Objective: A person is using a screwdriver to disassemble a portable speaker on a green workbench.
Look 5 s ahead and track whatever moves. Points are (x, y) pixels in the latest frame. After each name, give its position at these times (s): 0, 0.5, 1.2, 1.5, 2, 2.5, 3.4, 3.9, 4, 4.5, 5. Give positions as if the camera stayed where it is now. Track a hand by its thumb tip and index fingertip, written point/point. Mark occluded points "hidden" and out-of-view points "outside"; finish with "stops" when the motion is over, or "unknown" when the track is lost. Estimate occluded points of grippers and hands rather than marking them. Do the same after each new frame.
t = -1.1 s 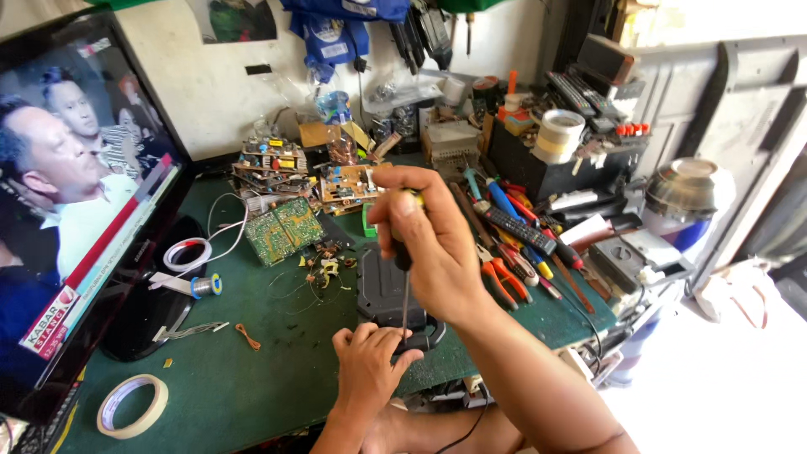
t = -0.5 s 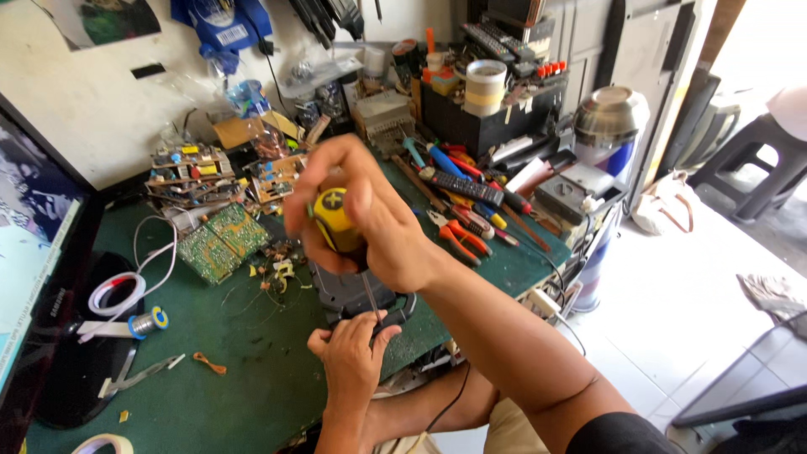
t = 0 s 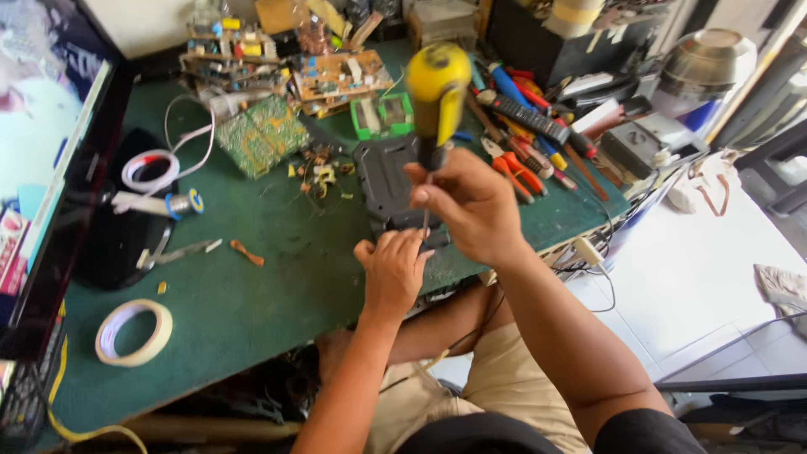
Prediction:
yellow and black screwdriver: (434, 145) (442, 140) (450, 121) (452, 118) (467, 122) (444, 119) (447, 108) (456, 113) (449, 106) (457, 110) (462, 114)
right hand: (418, 190)/(420, 175) (414, 176)/(444, 171) (435, 163)/(431, 142) (437, 162)/(427, 145) (420, 173)/(425, 140) (434, 164)/(436, 145) (438, 149)/(427, 123) (434, 156)/(443, 138) (439, 149)/(429, 120) (437, 155)/(439, 136) (432, 163)/(438, 148)

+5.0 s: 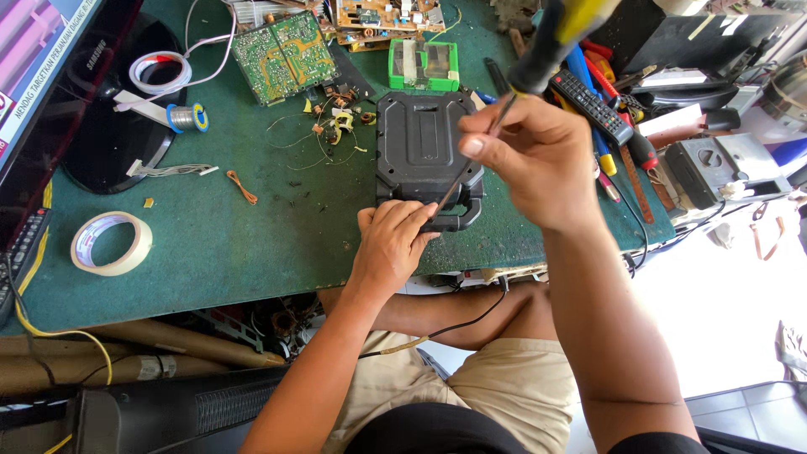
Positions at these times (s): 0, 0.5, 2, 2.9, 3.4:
yellow and black screwdriver: (517, 92) (503, 74) (564, 118) (509, 159) (509, 159)
left hand: (438, 231)/(436, 208) (439, 232)/(435, 210) (311, 196)/(306, 189) (383, 216)/(376, 196) (386, 222)/(375, 201)
right hand: (463, 144)/(476, 128) (472, 135)/(461, 96) (563, 166)/(564, 174) (418, 228)/(423, 214) (430, 182)/(434, 164)

